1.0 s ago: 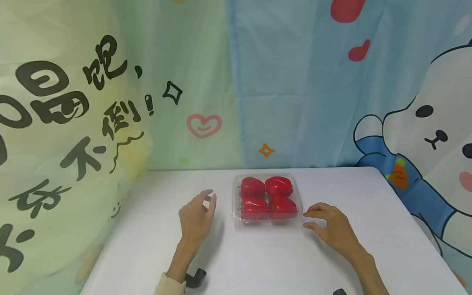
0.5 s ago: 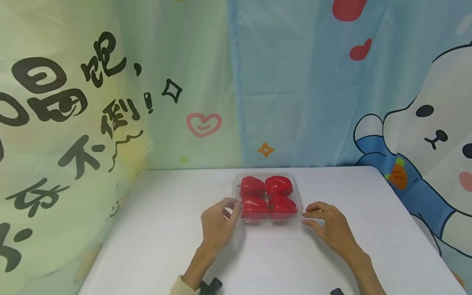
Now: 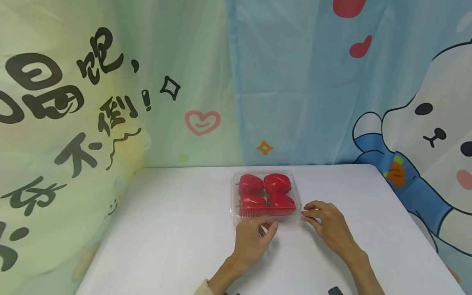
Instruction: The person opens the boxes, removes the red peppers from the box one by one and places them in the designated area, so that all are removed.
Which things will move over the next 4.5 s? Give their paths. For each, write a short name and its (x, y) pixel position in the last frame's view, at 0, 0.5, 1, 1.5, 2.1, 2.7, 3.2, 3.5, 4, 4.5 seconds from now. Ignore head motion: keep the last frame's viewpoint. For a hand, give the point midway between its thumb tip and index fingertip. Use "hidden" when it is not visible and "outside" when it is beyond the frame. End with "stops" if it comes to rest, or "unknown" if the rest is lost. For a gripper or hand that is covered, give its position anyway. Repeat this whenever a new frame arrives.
left hand: (281, 222) (302, 231) (305, 219) stops
right hand: (306, 215) (307, 214) (308, 213) (307, 213) (309, 213) (307, 211) (307, 211) (306, 210) (310, 178) (306, 157)

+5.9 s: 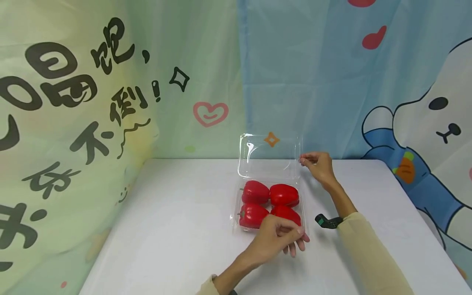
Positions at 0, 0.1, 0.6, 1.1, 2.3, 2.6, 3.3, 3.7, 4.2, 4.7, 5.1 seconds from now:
left hand: (309, 230) (294, 216) (235, 186) (235, 188) (238, 192) stops
right hand: (304, 158) (304, 158) (300, 161) (297, 166) (302, 165) (300, 166) (292, 187) (291, 199) (288, 209) (287, 216) (287, 220)

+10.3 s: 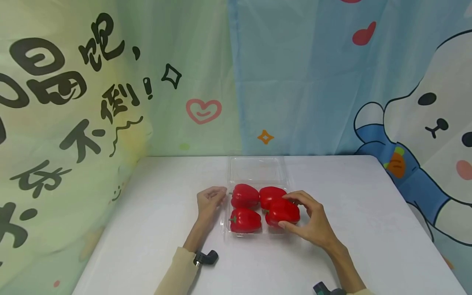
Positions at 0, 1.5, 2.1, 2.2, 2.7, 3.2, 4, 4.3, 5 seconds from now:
red bell pepper: (282, 213) (287, 211) (290, 208) (290, 208) (291, 204) (293, 203) (298, 201) (299, 199) (302, 197)
right hand: (285, 208) (290, 206) (292, 204) (293, 203) (294, 200) (296, 199) (300, 197) (302, 196) (305, 192)

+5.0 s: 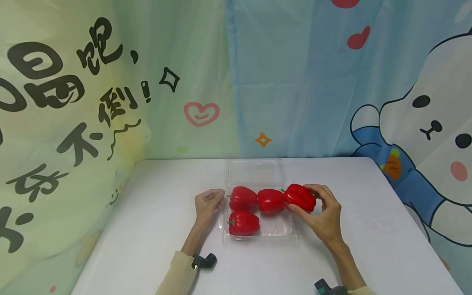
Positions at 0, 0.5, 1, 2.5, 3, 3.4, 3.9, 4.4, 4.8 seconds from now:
red bell pepper: (300, 198) (302, 197) (303, 196) (306, 194) (308, 192) (310, 192) (312, 192) (311, 189) (312, 187)
right hand: (303, 194) (305, 193) (306, 191) (312, 188) (314, 186) (317, 186) (318, 186) (318, 182) (318, 181)

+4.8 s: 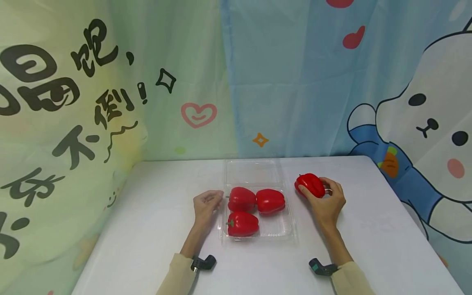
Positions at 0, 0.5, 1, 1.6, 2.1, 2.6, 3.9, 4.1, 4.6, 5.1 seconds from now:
red bell pepper: (310, 187) (312, 185) (311, 181) (310, 180) (310, 178) (309, 177) (308, 176) (308, 176) (308, 176) hidden
right hand: (317, 180) (318, 178) (316, 173) stops

